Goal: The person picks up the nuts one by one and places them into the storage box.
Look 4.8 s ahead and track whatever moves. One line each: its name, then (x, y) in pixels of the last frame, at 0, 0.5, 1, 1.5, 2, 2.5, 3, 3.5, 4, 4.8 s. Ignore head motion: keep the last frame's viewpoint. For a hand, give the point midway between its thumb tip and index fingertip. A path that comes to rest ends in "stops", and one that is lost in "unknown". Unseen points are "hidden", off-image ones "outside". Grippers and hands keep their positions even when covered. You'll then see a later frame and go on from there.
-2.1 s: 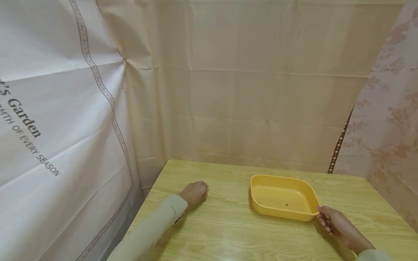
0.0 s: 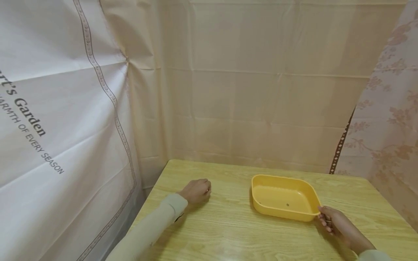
small metal nut: hidden (212, 189) (214, 188) (217, 187) (222, 186) (227, 186) (233, 187) (237, 187) (241, 187) (248, 188)
left hand: (210, 191) (213, 189) (216, 187) (220, 186) (224, 186) (230, 186) (235, 186) (239, 187) (243, 188) (249, 189)

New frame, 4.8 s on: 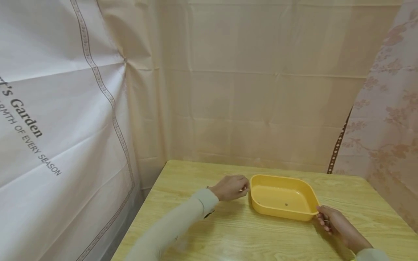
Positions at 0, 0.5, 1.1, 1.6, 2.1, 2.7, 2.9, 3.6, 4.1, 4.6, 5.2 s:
small metal nut: (247, 188) (251, 190) (253, 192) hidden hidden (294, 209) hidden hidden hidden hidden hidden
left hand: (248, 189) (253, 192) (255, 196) (255, 199) (255, 199) (251, 196) (246, 194) (227, 187) (216, 185) (209, 186) (208, 190)

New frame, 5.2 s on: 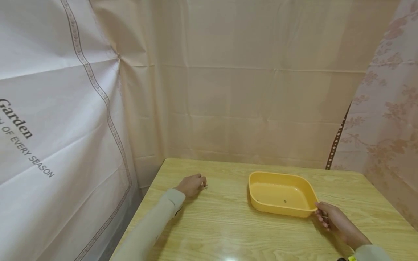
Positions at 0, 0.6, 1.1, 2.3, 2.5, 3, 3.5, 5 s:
left hand: (206, 187) (205, 187) (201, 186) (204, 188) (205, 187) (206, 187) (211, 189) (222, 193)

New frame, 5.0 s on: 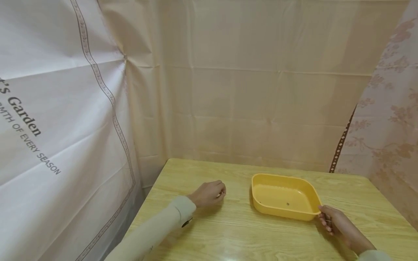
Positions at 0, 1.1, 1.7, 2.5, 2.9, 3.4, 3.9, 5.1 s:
small metal nut: (222, 193) (234, 194) (241, 193) (247, 193) (250, 193) hidden hidden (276, 202)
left hand: (225, 194) (237, 195) (243, 195) (250, 195) (252, 195) (256, 198) (256, 198) (244, 194)

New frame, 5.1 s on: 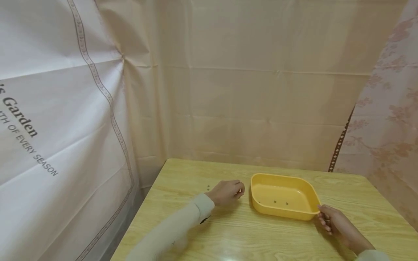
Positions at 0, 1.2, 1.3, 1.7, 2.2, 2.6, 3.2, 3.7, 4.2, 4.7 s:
left hand: (244, 194) (211, 187) (210, 187) (209, 189) (209, 189) (207, 190) (205, 190) (204, 190) (206, 191) (208, 192)

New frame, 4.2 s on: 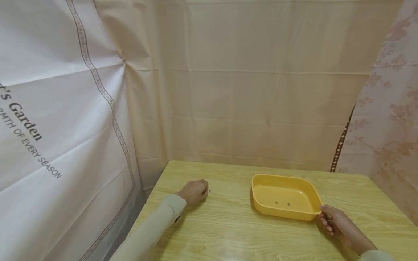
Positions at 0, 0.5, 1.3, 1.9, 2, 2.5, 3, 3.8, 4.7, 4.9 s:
small metal nut: hidden hidden hidden (221, 192) (223, 192) (228, 193) (231, 193) (239, 192) (248, 193) (250, 193)
left hand: (207, 192) (209, 193) (217, 193) (224, 192) (225, 192) (230, 194) (233, 193) (240, 193) (249, 193) (251, 194)

